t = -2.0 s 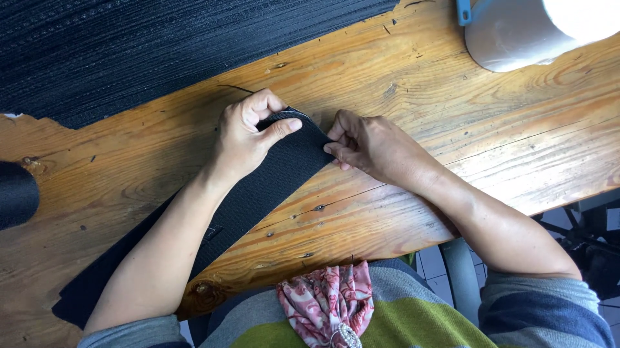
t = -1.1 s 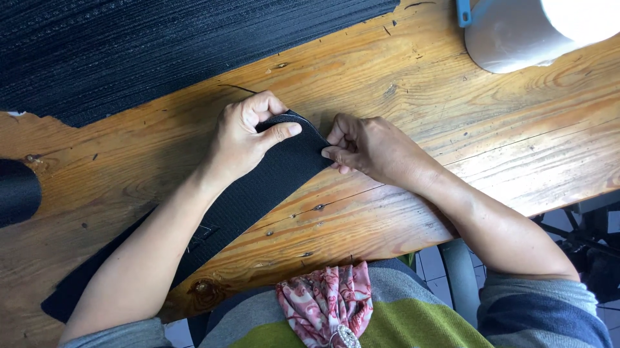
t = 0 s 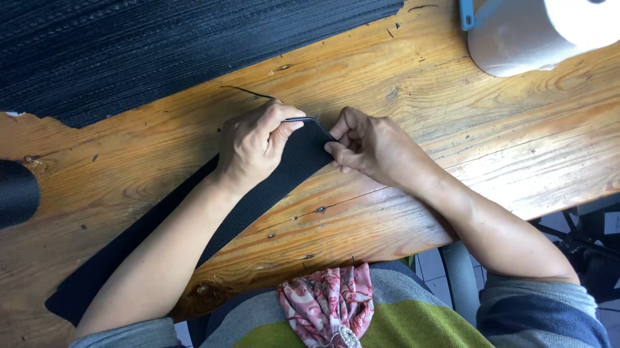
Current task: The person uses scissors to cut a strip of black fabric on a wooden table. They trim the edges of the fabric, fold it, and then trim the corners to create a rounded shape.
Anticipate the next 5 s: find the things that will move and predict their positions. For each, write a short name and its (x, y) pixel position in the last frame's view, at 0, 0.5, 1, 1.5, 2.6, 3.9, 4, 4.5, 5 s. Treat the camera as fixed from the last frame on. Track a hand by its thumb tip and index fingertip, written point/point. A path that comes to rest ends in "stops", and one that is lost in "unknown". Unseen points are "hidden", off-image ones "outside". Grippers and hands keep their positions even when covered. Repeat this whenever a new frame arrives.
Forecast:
left hand: (302, 120)/(304, 116) (298, 117)/(299, 116) (295, 105)/(295, 106) (293, 103)/(293, 115) (293, 103)/(285, 101) (296, 125)/(289, 128) (298, 126)/(290, 127) (290, 125)/(288, 116) (288, 122)/(288, 112)
right hand: (330, 158)/(333, 144) (319, 147)/(322, 131) (318, 140)/(327, 136) (321, 138)/(327, 134) (318, 139)/(325, 134) (319, 141)/(325, 135) (318, 143)/(323, 136) (322, 154)/(331, 158) (329, 151)/(334, 159)

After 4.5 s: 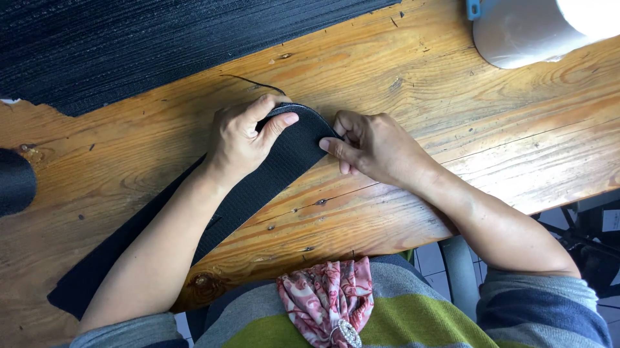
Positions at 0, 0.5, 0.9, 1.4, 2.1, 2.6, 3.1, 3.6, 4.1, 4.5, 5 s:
long black fabric strip: (225, 211) (225, 210) (225, 212) (227, 213) (225, 213) (206, 225) (199, 226) (199, 223) stops
left hand: (292, 114)/(289, 105) (289, 112)/(289, 102) (292, 115)/(295, 104) (294, 116)/(298, 99) (288, 113)/(291, 100) (255, 122)/(253, 112) (250, 122)/(245, 111) (250, 118)/(243, 110) (249, 116)/(243, 107) (246, 115)/(244, 106) (251, 116)/(242, 111)
right hand: (324, 145)/(333, 149) (331, 142)/(336, 150) (333, 143)/(338, 149) (332, 140)/(342, 138) (343, 112)/(341, 123) (336, 104)/(338, 99) (322, 77)/(325, 72) outside outside outside unknown

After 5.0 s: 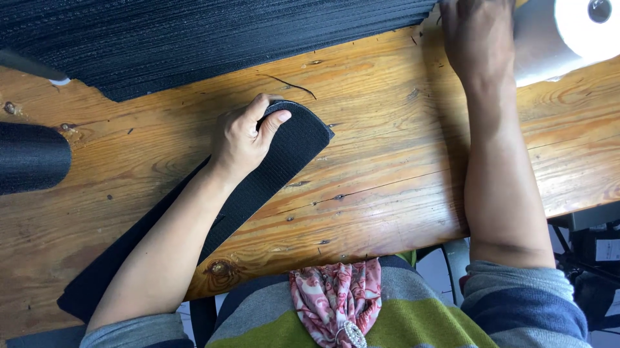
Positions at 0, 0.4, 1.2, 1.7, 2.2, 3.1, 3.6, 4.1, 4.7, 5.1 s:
long black fabric strip: (229, 205) (229, 205) (224, 205) (222, 204) (224, 205) (226, 209) (223, 206) (221, 203) (217, 208) (213, 208)
black-handled scissors: hidden (438, 85) (404, 109) stops
left hand: (287, 113)/(278, 109) (285, 114)/(279, 108) (280, 121)/(280, 114) (284, 118)/(279, 111) (287, 118)/(281, 112) (288, 120)/(285, 113) (274, 107)/(273, 101) (268, 99)/(271, 90) (268, 97)/(272, 86) (272, 106)/(270, 91)

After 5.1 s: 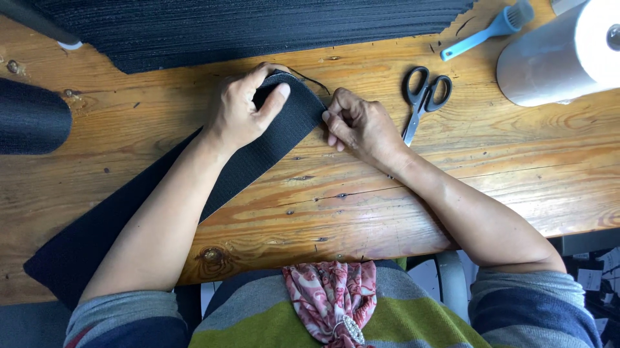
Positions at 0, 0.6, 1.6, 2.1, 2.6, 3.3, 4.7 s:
black-handled scissors: (417, 114) (417, 114) (417, 114) (417, 114) (416, 113) (394, 118) (402, 121)
light blue brush: (487, 34) (487, 34) (487, 34) (487, 34) (487, 34) (475, 42) (466, 43)
left hand: (288, 90)/(288, 75) (291, 92)/(290, 80) (291, 93)/(292, 82) (292, 91)/(291, 83) (290, 88)/(290, 82) (289, 86)/(289, 79) (297, 93)/(291, 89)
right hand: (324, 116)/(332, 125) (325, 117)/(332, 125) (324, 118)/(331, 119) (369, 99)/(367, 96) (446, 94)/(427, 81) (422, 111)/(409, 95) (323, 111)/(319, 121)

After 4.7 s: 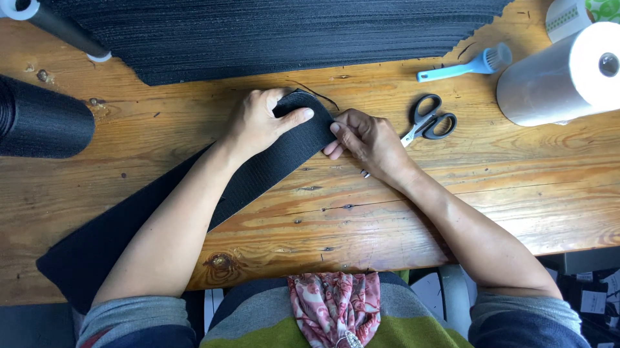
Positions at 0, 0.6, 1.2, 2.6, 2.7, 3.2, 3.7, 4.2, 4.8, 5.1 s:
black-handled scissors: (413, 133) (413, 133) (411, 135) (374, 144) (364, 153) (353, 149) (347, 142) stops
left hand: (309, 109)/(303, 106) (308, 107)/(299, 109) (301, 103)/(298, 104) (288, 88)/(290, 86) (290, 87)/(291, 86) (296, 92)/(296, 88) (293, 93)/(294, 94) (296, 89)/(297, 89) stops
right hand: (332, 127)/(328, 136) (358, 112)/(347, 114) (448, 129)/(418, 113) (373, 179)/(379, 164) (367, 189)/(376, 171) (351, 183)/(371, 167) (349, 175)/(370, 160) stops

